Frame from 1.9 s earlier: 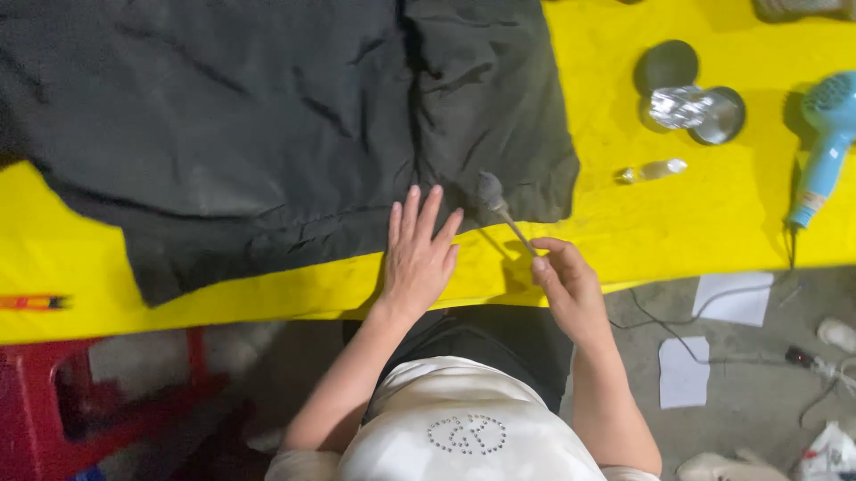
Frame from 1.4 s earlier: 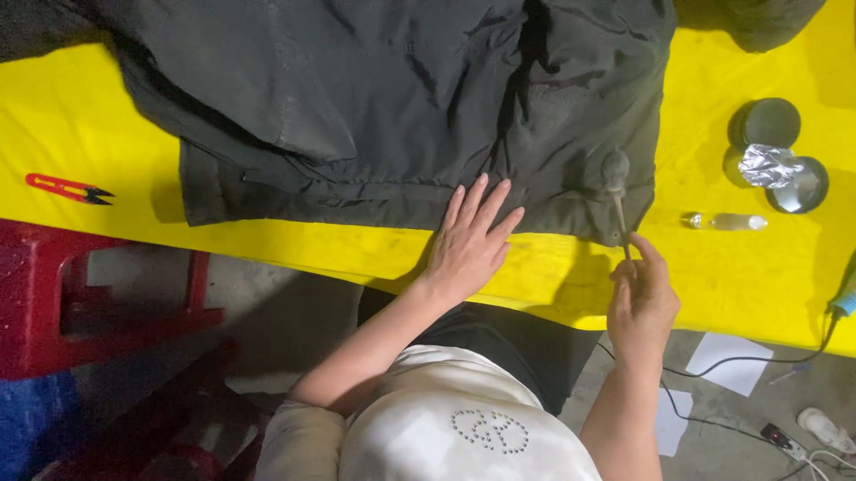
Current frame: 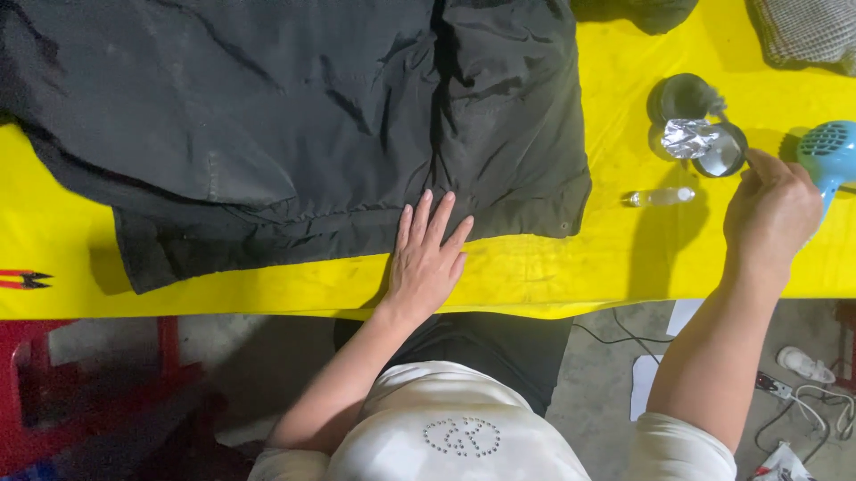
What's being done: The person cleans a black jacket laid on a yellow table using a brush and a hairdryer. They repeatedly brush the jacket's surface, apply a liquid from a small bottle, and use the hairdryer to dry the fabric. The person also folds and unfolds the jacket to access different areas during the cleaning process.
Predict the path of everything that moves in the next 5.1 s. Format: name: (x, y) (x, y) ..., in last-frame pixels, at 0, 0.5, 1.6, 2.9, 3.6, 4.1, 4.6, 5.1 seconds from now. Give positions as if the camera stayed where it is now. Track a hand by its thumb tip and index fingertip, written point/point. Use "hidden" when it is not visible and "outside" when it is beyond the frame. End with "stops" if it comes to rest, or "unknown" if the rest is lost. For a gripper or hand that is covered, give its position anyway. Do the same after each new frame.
stick brush with gray padded head: (724, 123) (737, 129) (501, 129) (464, 126) (514, 171) (474, 220) (527, 177) (489, 224)
left hand: (468, 256)/(474, 218) (469, 256)/(473, 217) (417, 248)/(416, 215) (374, 105)/(376, 113) (381, 108)/(377, 111) (380, 112)/(373, 118) (378, 112)/(377, 115) (383, 156)/(384, 139)
right hand: (763, 171)/(756, 149) (759, 203)/(761, 174) (544, 174)/(518, 156) (496, 164)/(490, 142) (537, 205)/(545, 222) (511, 252)/(499, 234) (553, 225)/(549, 205) (511, 272)/(502, 249)

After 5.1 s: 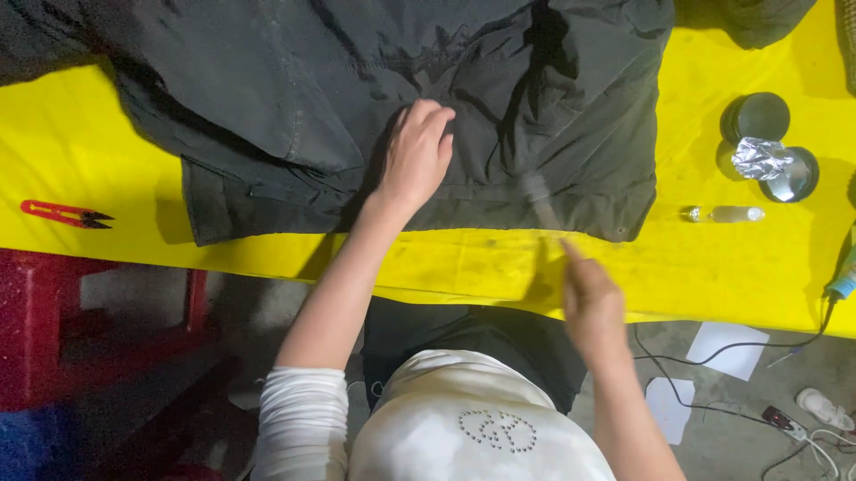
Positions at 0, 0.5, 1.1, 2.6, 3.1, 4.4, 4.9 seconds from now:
stick brush with gray padded head: (548, 218) (499, 187) (521, 122) (502, 223) (488, 228) (523, 189) (489, 200)
left hand: (449, 138)/(454, 120) (430, 208)/(431, 182) stops
right hand: (565, 269)/(559, 245) (526, 238)/(514, 211) (544, 178)/(532, 147) (526, 269)/(515, 241) (511, 278)/(501, 254) (536, 242)/(533, 214) (518, 243)/(505, 215)

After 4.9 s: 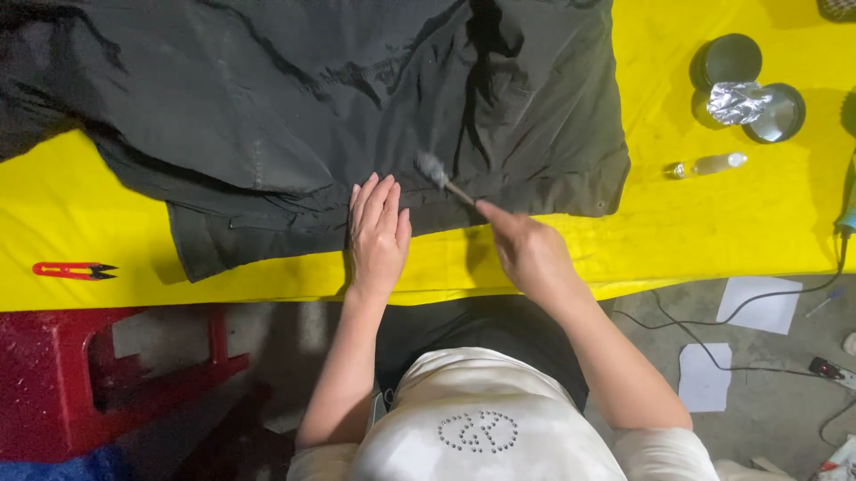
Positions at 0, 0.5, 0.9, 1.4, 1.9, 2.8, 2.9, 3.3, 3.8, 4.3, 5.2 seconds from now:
stick brush with gray padded head: (459, 192) (624, 146) (599, 143) (593, 154) stops
small clear spray bottle: (717, 164) (717, 164) (717, 164) (717, 164) (696, 196) (563, 209) (561, 205) (512, 141) (442, 114) (447, 176) (556, 127)
right hand: (496, 231)/(477, 205) (607, 218)/(610, 182) (578, 210)/(581, 186) (710, 185)/(748, 173) (679, 195)/(687, 161) (572, 210)/(566, 172) (578, 204)/(557, 161) (512, 159)/(498, 118) (451, 121)/(441, 97) (449, 170)/(426, 166) (564, 118)/(555, 97)

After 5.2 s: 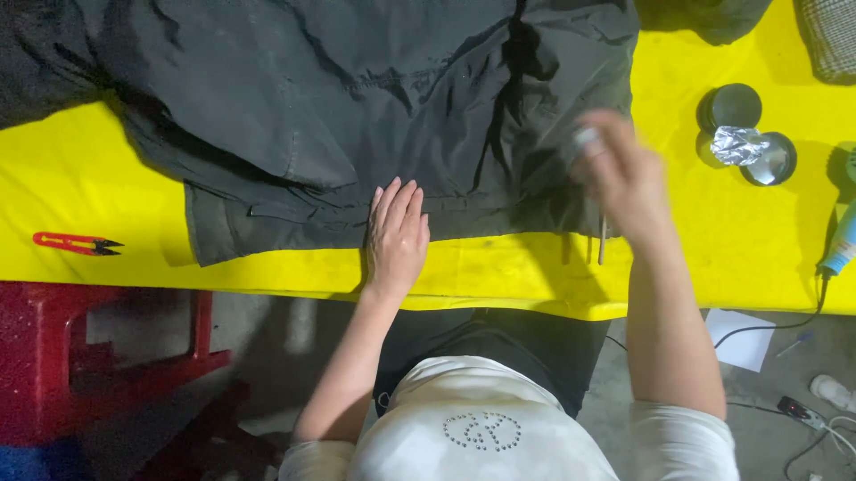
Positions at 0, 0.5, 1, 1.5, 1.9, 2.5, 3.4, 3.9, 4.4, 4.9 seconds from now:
stick brush with gray padded head: (605, 200) (605, 200) (605, 200) (612, 172) (618, 175) (618, 183) stops
small clear spray bottle: (584, 147) (733, 158) (710, 170) stops
light blue hairdryer: (844, 234) (844, 234) (844, 234) (844, 234) (844, 234) outside (848, 181) (635, 147) (668, 184) (801, 176)
right hand: (595, 139)/(587, 120) (717, 160)/(749, 141) (690, 182)/(746, 173) (602, 214)/(618, 195) (604, 216)/(632, 202) (854, 207)/outside (828, 286)/(814, 275) (611, 210)/(591, 203) (662, 260)/(644, 237) (746, 257)/(739, 239)

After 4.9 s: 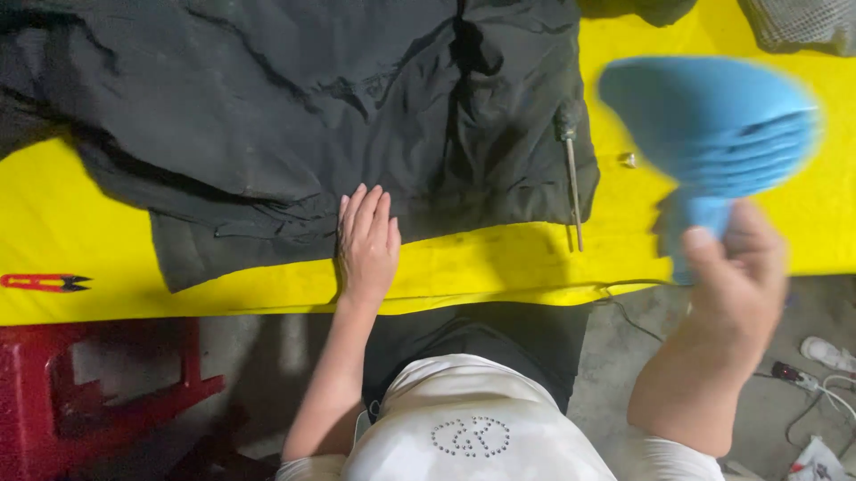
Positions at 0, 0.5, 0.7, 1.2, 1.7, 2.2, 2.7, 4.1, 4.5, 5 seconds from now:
stick brush with gray padded head: (571, 171) (571, 171) (571, 171) (571, 171) (571, 171) (581, 169) (732, 120) (704, 122) stops
light blue hairdryer: (712, 144) outside (845, 161) (826, 142) (821, 149) stops
right hand: (692, 228)/(686, 211) (830, 206)/(838, 212) (797, 197)/(820, 203) (778, 177)/(811, 181) (707, 197)/(749, 192) (577, 213)/(585, 205) (745, 164)/(749, 153) (744, 141)/(737, 171) (733, 143)/(728, 169) (724, 137)/(730, 161)

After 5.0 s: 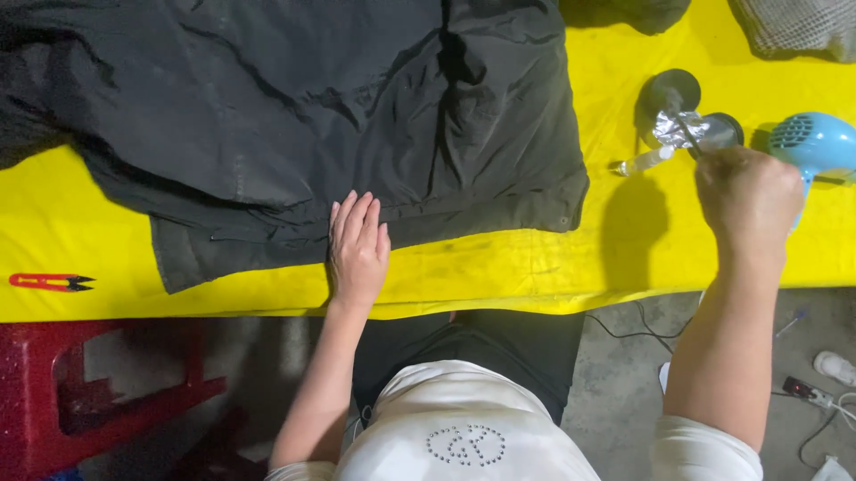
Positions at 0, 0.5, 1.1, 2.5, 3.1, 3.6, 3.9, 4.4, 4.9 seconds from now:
stick brush with gray padded head: (687, 134) (526, 196) (467, 181) (575, 180) (574, 173) (581, 165) (550, 192) (575, 188) (547, 182)
left hand: (387, 224)/(380, 202) (396, 222)/(395, 199) (419, 209)/(419, 185) (453, 93)/(456, 76) (492, 99)/(497, 94) (512, 108)/(515, 101) (500, 94)/(504, 93) (476, 158)/(479, 146) (446, 208)/(445, 193)
right hand: (710, 147)/(718, 171) (569, 235)/(558, 220) (495, 224)/(487, 206) (581, 233)/(589, 212) (583, 227)/(590, 203) (588, 219)/(596, 193) (579, 238)/(579, 217) (589, 243)/(589, 217) (571, 224)/(567, 207)

